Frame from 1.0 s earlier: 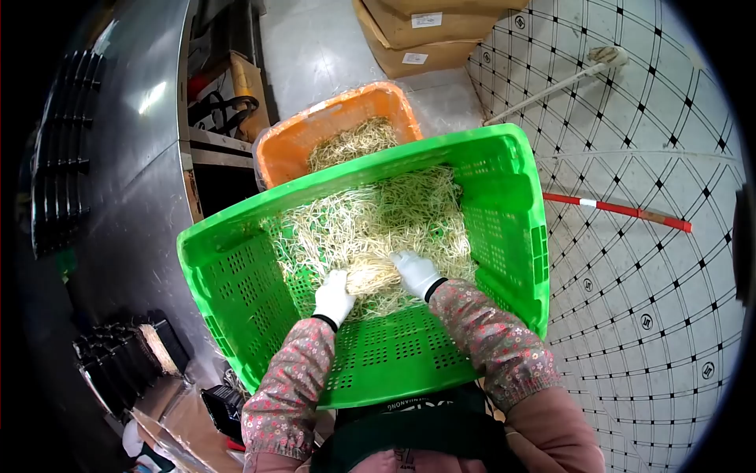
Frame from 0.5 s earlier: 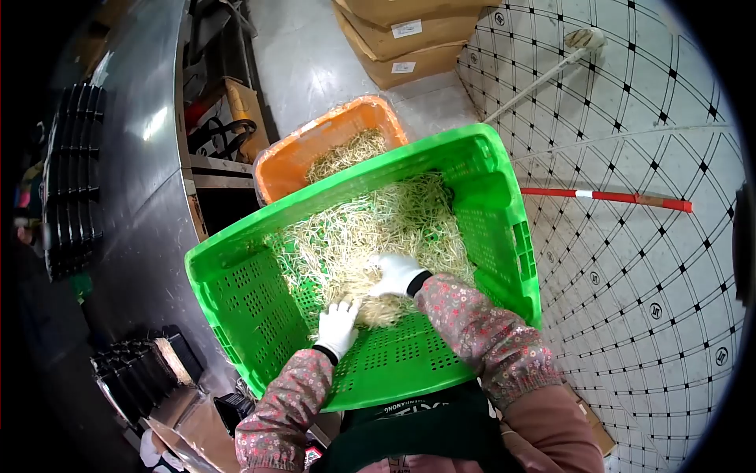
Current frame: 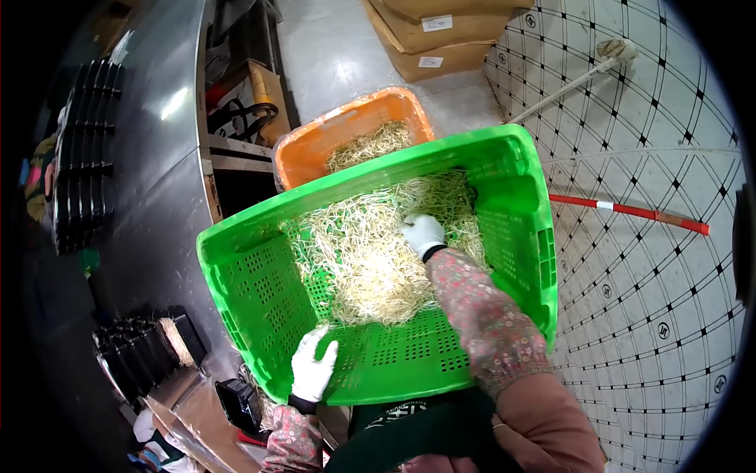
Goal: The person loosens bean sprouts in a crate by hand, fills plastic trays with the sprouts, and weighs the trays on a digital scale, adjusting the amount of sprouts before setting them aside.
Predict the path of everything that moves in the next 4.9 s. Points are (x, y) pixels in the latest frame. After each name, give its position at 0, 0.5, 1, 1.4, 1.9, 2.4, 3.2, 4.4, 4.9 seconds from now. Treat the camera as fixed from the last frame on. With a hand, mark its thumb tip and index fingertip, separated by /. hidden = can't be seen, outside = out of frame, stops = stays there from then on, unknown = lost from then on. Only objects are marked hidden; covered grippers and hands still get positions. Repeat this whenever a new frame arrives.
black plastic tray: (240, 404) (240, 404) (240, 404) (240, 404) (236, 397) outside outside outside outside
handful of bean sprouts: (378, 274) (378, 274) (373, 260) (374, 262) (338, 278) (255, 469) outside stops
left hand: (336, 345)/(328, 330) (274, 402)/(264, 392) (263, 447)/(252, 443) (253, 437)/(254, 432) (253, 417)/(249, 415) outside outside outside (265, 410)/(244, 403)
right hand: (398, 224)/(404, 223) (352, 252)/(348, 213) (382, 280)/(358, 240) (382, 303)/(356, 265) (338, 316)/(321, 290) outside outside (236, 430)/(199, 409) (251, 398)/(244, 389)

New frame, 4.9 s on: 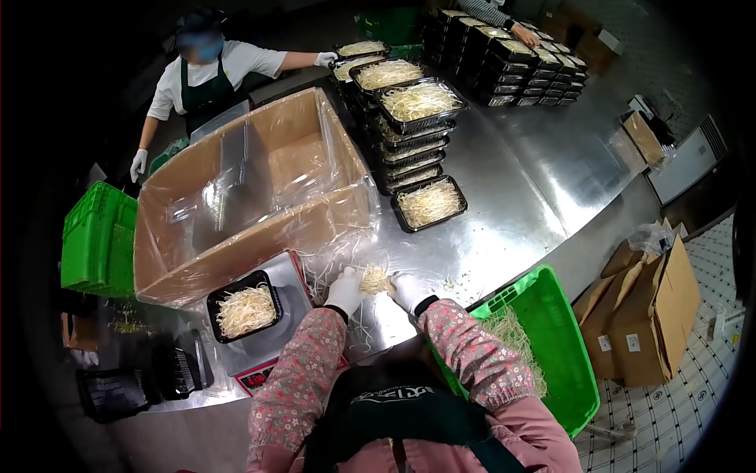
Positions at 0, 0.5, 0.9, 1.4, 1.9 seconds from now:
loose clump of bean sprouts: (376, 280) (387, 284) (375, 282) (350, 289) (363, 308)
left hand: (366, 305)/(360, 274) (377, 313)/(368, 268) (359, 301)/(361, 296) (365, 335)/(339, 323) (366, 327)/(352, 315)
right hand: (389, 293)/(391, 281) (401, 281)/(399, 255) (392, 288)/(391, 267) (331, 271)/(324, 247) (344, 301)/(332, 294)

